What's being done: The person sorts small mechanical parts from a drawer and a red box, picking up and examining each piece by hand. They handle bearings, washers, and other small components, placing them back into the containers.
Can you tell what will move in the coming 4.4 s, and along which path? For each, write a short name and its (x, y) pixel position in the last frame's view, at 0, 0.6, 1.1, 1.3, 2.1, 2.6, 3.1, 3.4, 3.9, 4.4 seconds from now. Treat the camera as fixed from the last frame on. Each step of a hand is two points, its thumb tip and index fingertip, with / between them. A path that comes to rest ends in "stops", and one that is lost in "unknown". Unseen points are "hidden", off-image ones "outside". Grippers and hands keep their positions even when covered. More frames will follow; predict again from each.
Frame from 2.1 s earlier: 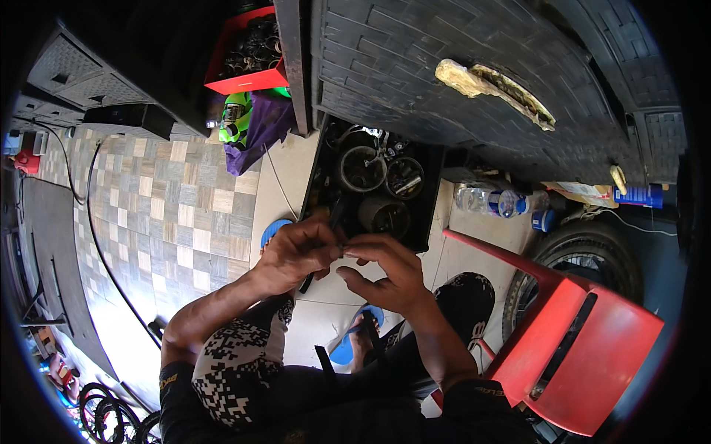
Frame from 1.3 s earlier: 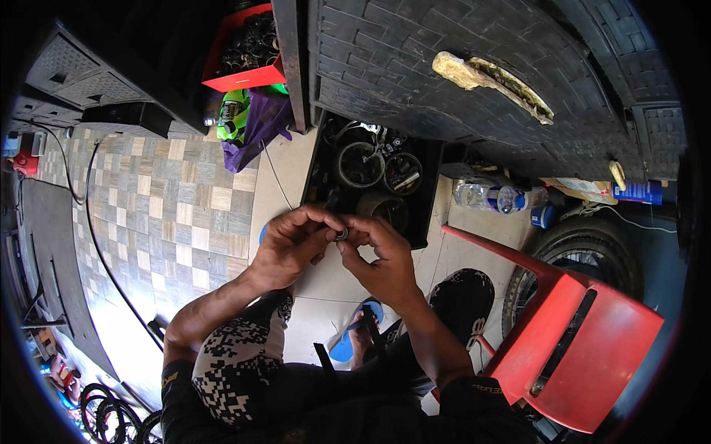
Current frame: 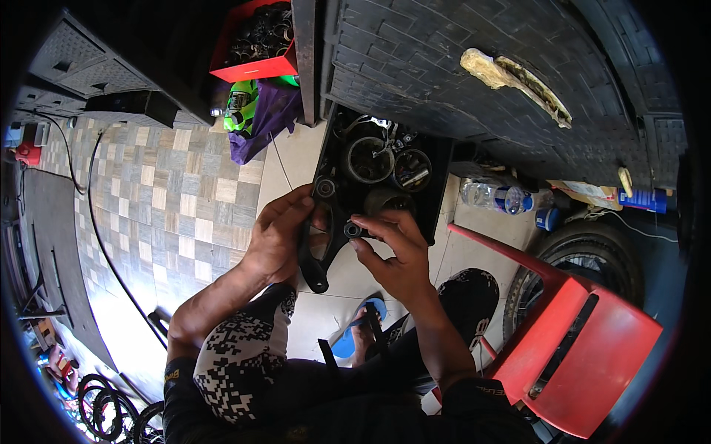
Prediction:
black metal linkage bracket: (331, 235) (333, 232) (332, 232) (332, 232) (328, 251) (333, 251) (329, 258) stops
left hand: (308, 195)/(326, 189) (309, 193)/(327, 183) (306, 194)/(324, 183) (305, 195)/(323, 183) (346, 243)/(354, 233) (343, 235)/(347, 226) (341, 237)/(348, 228) (342, 243)/(345, 233) (342, 247)/(349, 239) (345, 244)/(350, 238)
right hand: (357, 244)/(358, 219) (358, 239)/(360, 220) (355, 243)/(360, 219) (354, 244)/(358, 220) (363, 250)/(360, 243) (356, 248)/(360, 218) (340, 260)/(341, 220) (352, 253)/(345, 226) (351, 254)/(347, 229) (345, 252)/(349, 229)

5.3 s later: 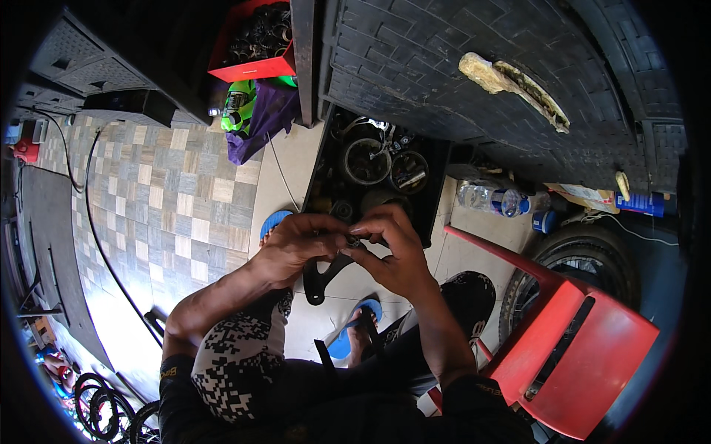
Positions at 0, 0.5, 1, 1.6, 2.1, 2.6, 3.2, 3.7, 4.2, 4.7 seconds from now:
black metal linkage bracket: (333, 264) (334, 264) (331, 265) (317, 246) (324, 244) (326, 244) (323, 249) stops
small steel bearing: (353, 241) (355, 241) (355, 245) (342, 249) (331, 262) (332, 262) hidden hidden hidden hidden
left hand: (339, 243)/(347, 235) (335, 244)/(347, 234) (340, 248)/(346, 238) (333, 257)/(333, 244) (321, 267)/(322, 257) (322, 265)/(325, 256) (324, 247)/(325, 237) (323, 247)/(323, 239) stops
right hand: (348, 252)/(352, 228) (347, 254)/(364, 231) (344, 256)/(359, 230) (346, 260)/(351, 252) (337, 272)/(343, 263) (339, 271)/(346, 262) (362, 259)/(382, 213) (377, 256)/(381, 232) (390, 231)/(383, 226) (398, 227)/(392, 226)

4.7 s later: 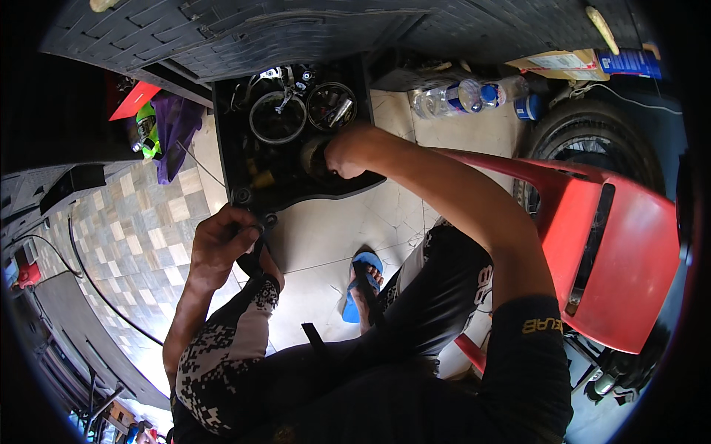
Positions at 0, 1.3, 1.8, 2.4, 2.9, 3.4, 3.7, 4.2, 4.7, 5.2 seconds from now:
left hand: (256, 234)/(254, 224) (255, 236)/(254, 224) (257, 237)/(254, 226) (255, 237)/(254, 226) (256, 237)/(255, 227) (256, 237)/(254, 225) (255, 238)/(252, 226) (261, 237)/(259, 226) (251, 228)/(256, 223) (246, 222)/(255, 215)
right hand: (346, 168)/(343, 169) (348, 167)/(343, 167) (343, 167)/(342, 165) (335, 174)/(334, 172) (337, 172)/(331, 171) (337, 175)/(334, 177) (335, 173)/(334, 175) (337, 170)/(337, 172) (342, 172)/(337, 168) (336, 176)/(311, 165)

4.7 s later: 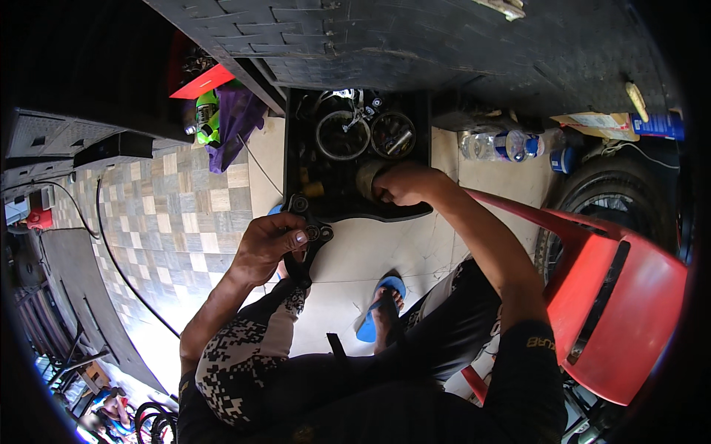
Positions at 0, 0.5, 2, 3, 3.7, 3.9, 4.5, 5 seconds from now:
black metal linkage bracket: (309, 241) (312, 241) (314, 239) (315, 243) (312, 246) (310, 252) (314, 249) (314, 256)
small dark metal bushing: hidden (385, 195) (367, 204) (386, 189) (328, 224) (317, 228) (328, 222) (324, 232)
left hand: (304, 234)/(307, 230) (302, 228)/(310, 223) (306, 226)/(311, 224) (305, 232)/(312, 229) (300, 225)/(310, 221) (300, 225)/(312, 222) (307, 227)/(317, 220) (306, 233)/(320, 220)
right hand: (389, 198)/(383, 193) (398, 202)/(376, 188) (370, 218)/(360, 194) (400, 187)/(390, 182) (332, 238)/(322, 209) (321, 242)/(311, 215) (328, 235)/(319, 210) (325, 238)/(315, 217)

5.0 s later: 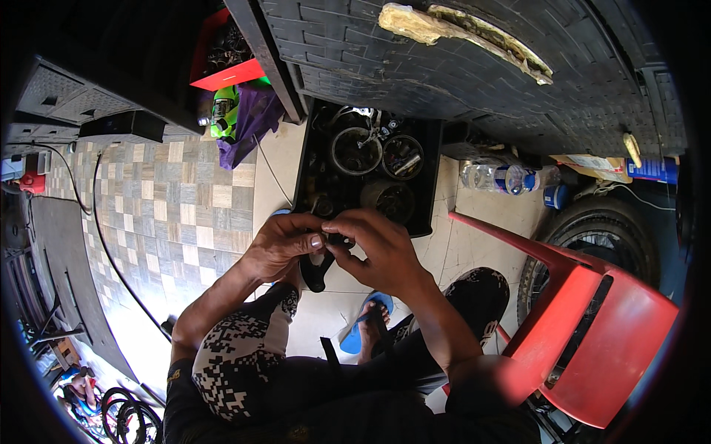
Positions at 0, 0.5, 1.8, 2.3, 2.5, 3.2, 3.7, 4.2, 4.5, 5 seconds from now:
black metal linkage bracket: (321, 261) (323, 270) (335, 261) (327, 255) stops
small steel bearing: hidden (320, 248) (311, 246) (301, 242) stops
small dark metal bushing: (336, 239) (337, 250) (361, 237) (424, 205) (480, 201) hidden hidden hidden hidden hidden
left hand: (318, 238)/(330, 228) (303, 247)/(329, 239) (291, 246)/(323, 245) (283, 245)/(316, 240) (282, 244)/(310, 237) (287, 242)/(309, 241) stops
right hand: (334, 246)/(330, 224) (331, 263)/(329, 237) (361, 255)/(363, 222) (425, 221)/(428, 192) (488, 206)/(479, 183) (447, 196)/(440, 182) (414, 208)/(402, 200) (390, 220)/(387, 217) (396, 214)/(392, 212) (387, 211)/(378, 208)

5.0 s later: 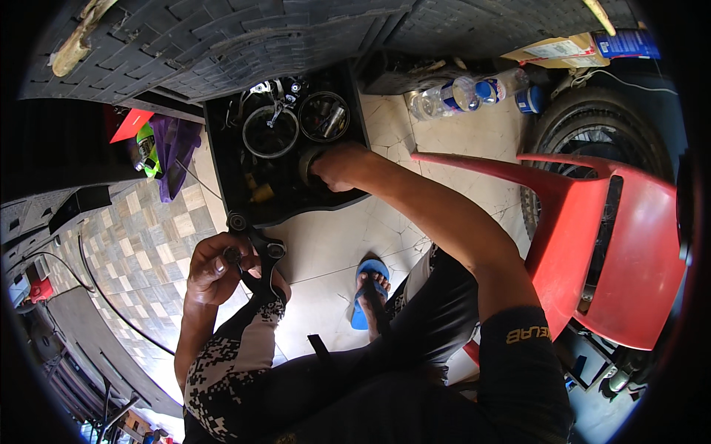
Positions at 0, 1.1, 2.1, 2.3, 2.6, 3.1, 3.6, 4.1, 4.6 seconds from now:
small silver bearing: hidden hidden hidden hidden (331, 174) (337, 170) (338, 165) (340, 157) (337, 157)
left hand: (216, 263)/(243, 250) (218, 264)/(242, 244) (225, 261)/(248, 244) (227, 260)/(248, 243) stops
right hand: (336, 177)/(328, 178) (339, 168)/(336, 166) (331, 178)/(334, 182) (328, 178)/(328, 181) (342, 173)/(343, 170) (341, 170)/(346, 172) (347, 165)/(340, 167) (350, 157)/(342, 159) (347, 160)/(341, 159)

